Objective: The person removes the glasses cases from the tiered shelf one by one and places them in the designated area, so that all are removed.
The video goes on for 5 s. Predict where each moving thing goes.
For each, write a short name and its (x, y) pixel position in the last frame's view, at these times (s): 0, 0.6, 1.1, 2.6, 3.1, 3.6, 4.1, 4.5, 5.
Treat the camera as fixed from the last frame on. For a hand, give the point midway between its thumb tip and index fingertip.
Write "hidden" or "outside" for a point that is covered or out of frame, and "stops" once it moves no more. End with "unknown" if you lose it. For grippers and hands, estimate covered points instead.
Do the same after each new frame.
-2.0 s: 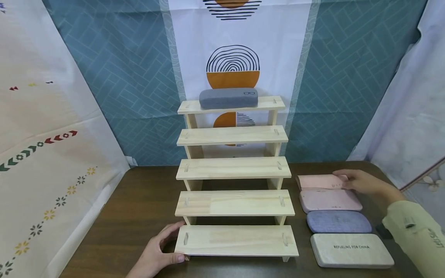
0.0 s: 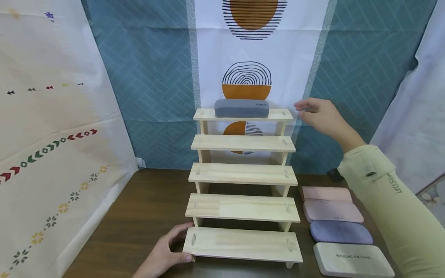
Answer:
blue-gray glasses case: (242, 108) (242, 109) (243, 109) (283, 102) (303, 110) (317, 115) (325, 123) (324, 142) (323, 164)
right hand: (296, 109) (260, 102) (258, 109) (299, 102) (319, 108) (333, 115) (340, 125) (338, 142) (336, 162)

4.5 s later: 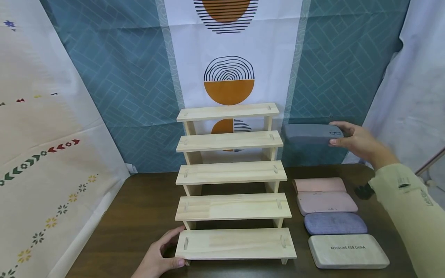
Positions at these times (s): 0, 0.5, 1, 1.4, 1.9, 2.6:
blue-gray glasses case: (313, 134) (314, 156) (318, 168) (315, 169) (313, 170) (311, 169)
right hand: (327, 133) (327, 154) (330, 166) (328, 167) (329, 169) (315, 166)

